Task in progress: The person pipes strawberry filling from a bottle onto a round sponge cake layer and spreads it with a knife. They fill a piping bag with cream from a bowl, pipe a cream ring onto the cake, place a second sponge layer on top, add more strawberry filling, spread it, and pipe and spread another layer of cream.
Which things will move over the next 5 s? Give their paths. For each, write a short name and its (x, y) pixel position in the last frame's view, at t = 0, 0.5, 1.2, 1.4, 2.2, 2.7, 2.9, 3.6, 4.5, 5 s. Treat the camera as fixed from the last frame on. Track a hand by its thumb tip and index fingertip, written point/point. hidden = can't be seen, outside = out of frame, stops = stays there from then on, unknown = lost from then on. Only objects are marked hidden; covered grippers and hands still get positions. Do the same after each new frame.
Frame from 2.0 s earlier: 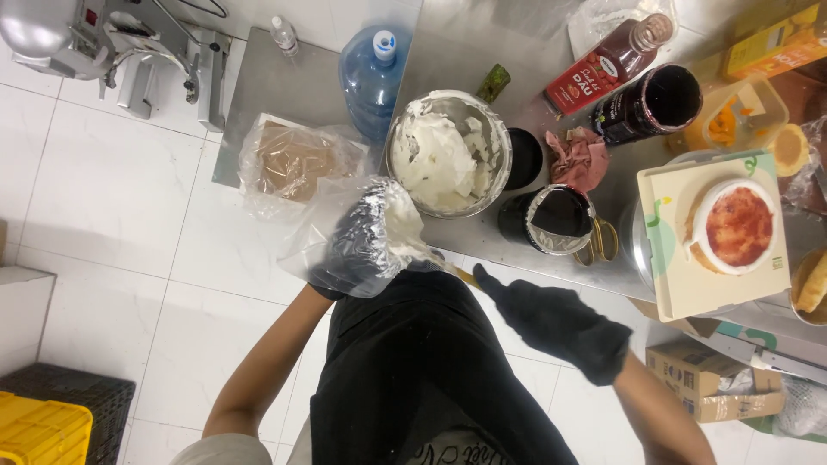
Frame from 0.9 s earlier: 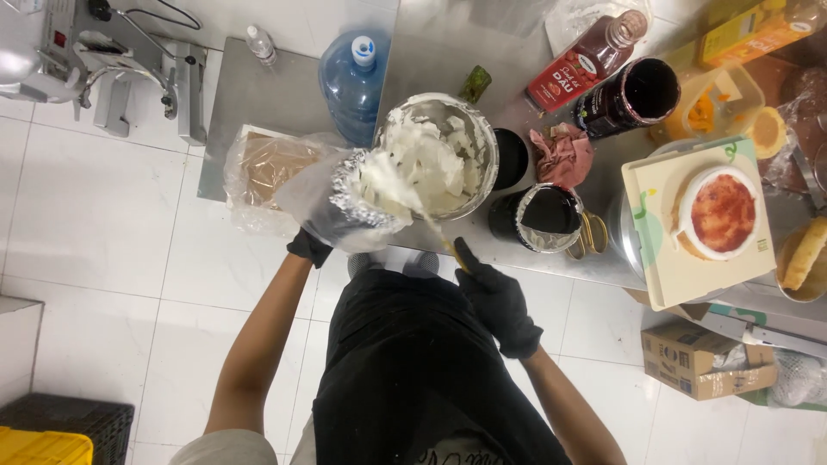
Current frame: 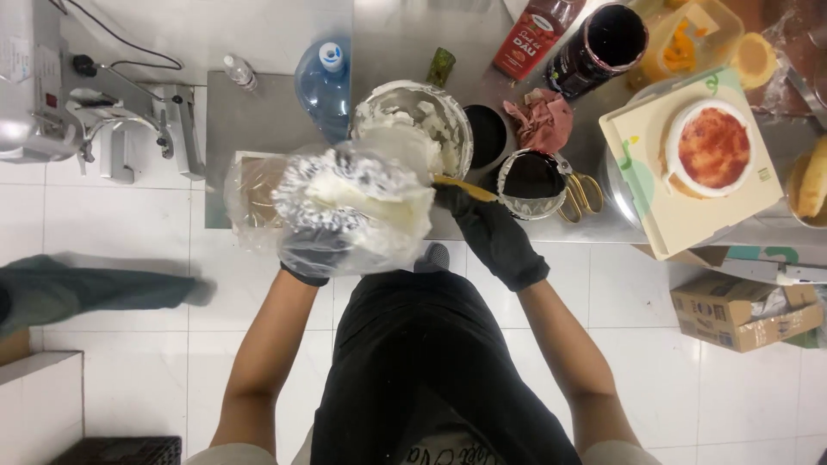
clear plastic piping bag: (359, 209) (443, 228) (429, 194) (403, 183) (403, 159) (556, 154) (634, 179) outside (735, 133) (702, 151)
spatula with wooden handle: (439, 180) hidden hidden hidden hidden hidden (422, 167) stops
square cream and green cake board: (690, 163) (690, 163) (690, 163) (690, 163) (690, 163) (690, 163) (690, 163) (690, 163) (707, 147) (687, 137)
round metal cake turntable: (675, 168) (675, 168) (675, 168) (675, 168) (675, 168) (675, 168) (675, 168) (675, 168) (669, 163) (653, 152)
sponge cake base with strawberry filling and cream: (711, 149) (711, 149) (711, 149) (711, 149) (711, 149) (711, 149) (711, 149) (711, 149) (710, 140) (696, 133)
left hand: (307, 188)/(332, 165) (371, 219)/(404, 187) (420, 201)/(404, 158) (379, 154)/(359, 132) (446, 112)/(420, 68) (508, 211)/(520, 151) (597, 236)/(609, 153) (557, 227)/(562, 220) (556, 206)/(558, 197) (515, 195)/(531, 197)
right hand: (472, 213)/(461, 186) (625, 192)/(630, 177) (475, 176)/(482, 149) (443, 178)/(445, 155) (412, 176)/(400, 163) (574, 130)/(560, 95) (626, 166)/(641, 114) outside (764, 120)/(769, 111) (731, 107)/(753, 98)

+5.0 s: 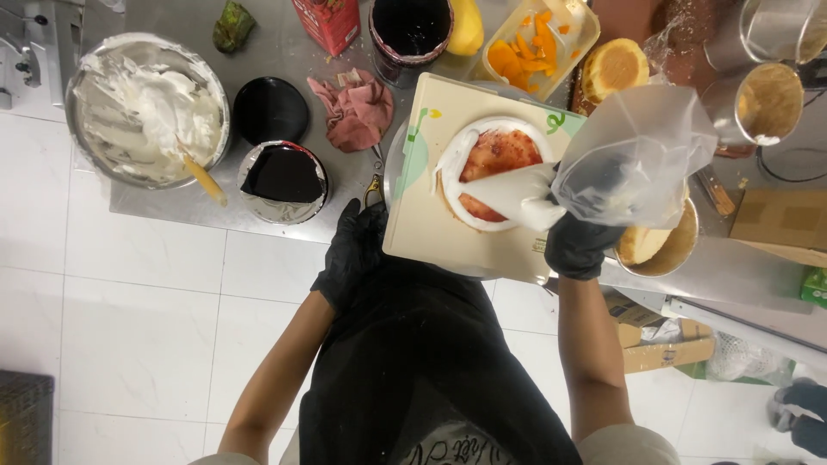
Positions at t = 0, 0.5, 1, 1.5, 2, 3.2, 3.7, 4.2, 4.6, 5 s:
clear plastic piping bag: (569, 185) (562, 191) (589, 175) (598, 182) (566, 224) (589, 234) (611, 215) (577, 263) (620, 231) (618, 248)
left hand: (355, 203)/(379, 207) (342, 209)/(388, 213) (349, 220)/(379, 223) (353, 219)/(379, 223) (353, 219)/(379, 220) (363, 229)/(380, 236) (357, 232)/(373, 238) (361, 230)/(374, 236) (364, 227)/(377, 237) (365, 224)/(378, 234)
right hand: (605, 139)/(628, 133) (559, 189)/(598, 178) (606, 182)/(635, 190) (612, 189)/(641, 202) (575, 223)/(609, 208) (621, 225)/(580, 231) (634, 204)/(602, 214) (594, 261)/(554, 265) (631, 222)/(600, 224) (628, 233)/(596, 233)

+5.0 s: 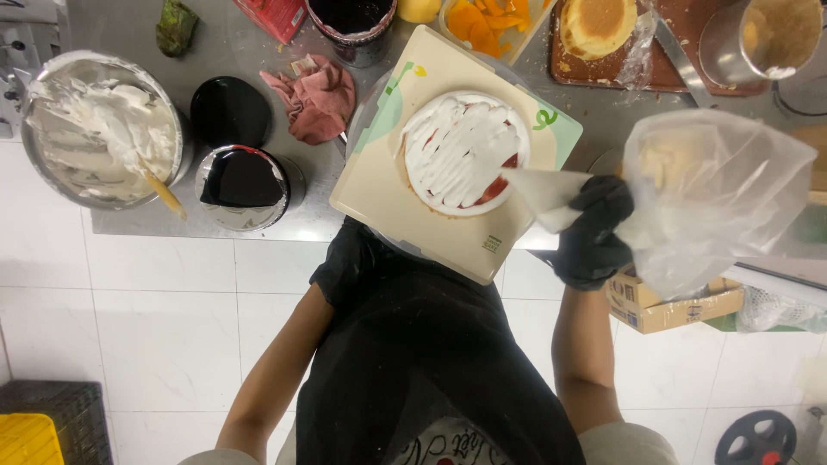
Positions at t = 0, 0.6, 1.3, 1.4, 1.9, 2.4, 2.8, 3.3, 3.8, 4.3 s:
clear plastic piping bag: (607, 200) (624, 196) (622, 212) (602, 216) (569, 223) (608, 190) (529, 147) (549, 117) (656, 117) (766, 338)
square cream and green cake board: (455, 154) (455, 154) (452, 159) (453, 162) (446, 160) (453, 159) (437, 161) (444, 159) stops
sponge cake base with strawberry filling and cream: (465, 152) (465, 152) (456, 154) (456, 153) (454, 152) (457, 154) (448, 149) (452, 149) stops
left hand: (355, 212)/(369, 221) (354, 217)/(365, 217) (338, 202)/(368, 201) (344, 203)/(376, 201) (356, 207)/(381, 204) (338, 199)/(371, 196) (349, 207)/(376, 206) (354, 203)/(376, 205) (352, 204)/(380, 203) (556, 240)/(564, 213)
right hand: (616, 182)/(583, 187) (630, 212)/(593, 215) (670, 205)/(661, 164) (622, 201)/(601, 186) (576, 200)/(539, 213) (660, 169)/(610, 162) (514, 133)/(475, 146) (516, 104)/(523, 76) (665, 114)/(697, 76) outside/(819, 364)

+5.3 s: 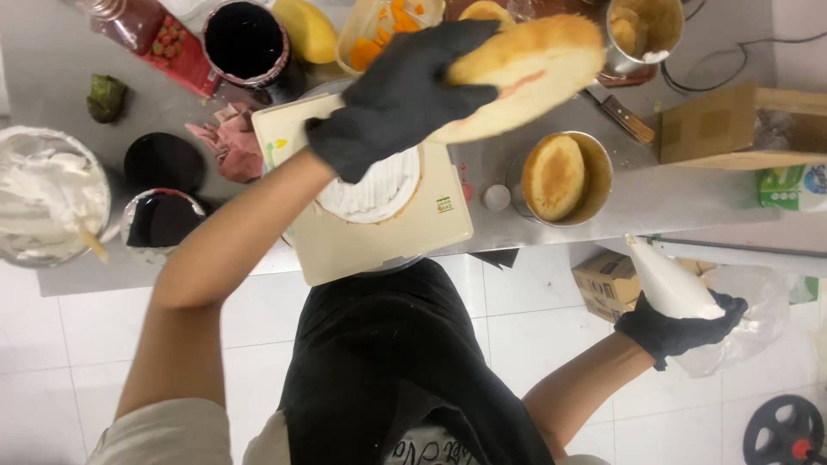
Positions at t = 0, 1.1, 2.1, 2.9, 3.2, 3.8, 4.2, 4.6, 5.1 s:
clear plastic piping bag: (685, 294) (654, 275) (634, 241) (619, 241) (595, 238) (519, 200) (497, 205) (507, 206) (511, 200)
round golden sponge layer: (514, 80) (357, 172) (361, 175) (366, 179) (365, 181) (359, 180) (370, 180) (376, 180) (368, 176)
left hand: (492, 94)/(495, 33) (403, 197)/(407, 138) (409, 210)/(414, 152) (417, 207)/(403, 136) (413, 211)/(415, 149) (256, 242)/(217, 217) (247, 243)/(307, 227) (292, 255)/(336, 251) (269, 248)/(324, 244)
right hand: (734, 310)/(719, 294) (714, 282)/(700, 265) (694, 243)/(667, 227) (662, 236)/(664, 211) (636, 224)/(644, 196) (542, 170)/(520, 178) (520, 174)/(503, 172) (523, 184)/(527, 152) (531, 174)/(534, 144)

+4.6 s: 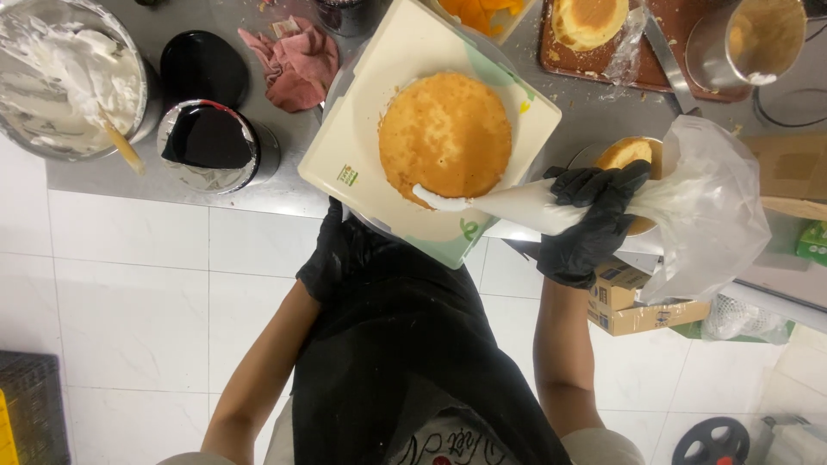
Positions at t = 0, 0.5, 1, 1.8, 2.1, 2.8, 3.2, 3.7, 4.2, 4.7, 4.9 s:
clear plastic piping bag: (588, 204) (599, 199) (603, 191) (622, 195) (627, 200) (718, 210) (729, 222) (735, 295) (704, 270) (698, 287) (698, 289)
round golden sponge layer: (445, 139) (443, 133) (440, 124) (455, 126) (456, 131) (461, 139) stops
red strawberry filling bottle: outside outside outside outside outside outside outside outside (327, 45) (356, 71) (373, 67)
left hand: (332, 195)/(373, 202) (313, 181)/(365, 192) (328, 184)/(377, 183) (286, 164)/(342, 151) (317, 176)/(371, 188) (285, 163)/(350, 173) outside outside (341, 92)/(388, 44) (355, 111)/(385, 31) (363, 137)/(370, 16)
right hand: (616, 185)/(631, 153) (632, 178)/(646, 146) (636, 161)/(638, 139) (659, 176)/(672, 145) (679, 204)/(679, 155) (784, 195)/(751, 183) (695, 199)/(734, 208) (712, 264)/(730, 267) (748, 254)/(709, 244) (735, 274)/(715, 264) (735, 276)/(716, 267)

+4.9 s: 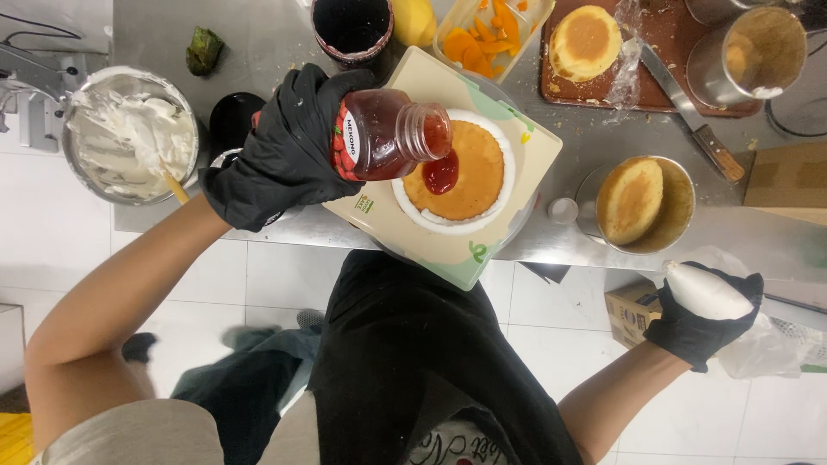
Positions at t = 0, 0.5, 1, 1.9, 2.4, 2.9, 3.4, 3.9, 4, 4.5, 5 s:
clear plastic piping bag: (717, 300) (706, 298) (702, 302) (696, 295) (704, 307) (736, 310) (720, 170) (382, 346) (330, 367) (376, 316) (345, 291)
square cream and green cake board: (442, 168) (442, 168) (442, 168) (442, 168) (442, 168) (442, 168) (442, 168) (442, 168) (442, 168) (424, 192) (436, 172)
round metal cake turntable: (441, 173) (441, 173) (441, 173) (441, 173) (441, 173) (441, 173) (441, 173) (441, 173) (441, 173) (423, 196) (437, 176)
round golden sponge layer: (455, 169) (455, 169) (455, 169) (455, 169) (455, 169) (455, 169) (455, 169) (455, 169) (455, 169) (440, 190) (448, 175)
red strawberry filling bottle: (349, 134) (358, 155) (350, 141) (379, 229) (244, 91) (264, 5) (309, 3) hidden hidden hidden hidden
long knife with wooden handle: (690, 116) (690, 116) (690, 116) (690, 116) (690, 116) (690, 116) (690, 116) (690, 116) (676, 115) (707, 110) (494, 190)
left hand: (360, 182)/(356, 82) (375, 185)/(392, 92) (356, 166)/(398, 103) (357, 258)/(418, 189) (253, 156)/(255, 44) (291, 27)/outside (507, 306)/(514, 215) (394, 353)/(365, 300) (321, 372)/(324, 327) (368, 300)/(374, 280) (373, 246)/(364, 223)
right hand: (755, 283)/(733, 276) (744, 288)/(723, 275) (739, 291)/(718, 281) (726, 280)/(706, 270) (679, 273)/(716, 274) (776, 325)/(762, 292) (755, 181)/(711, 134) (658, 110)/(664, 88) (680, 129)/(689, 118) (713, 165)/(715, 124) (535, 229)/(519, 199)

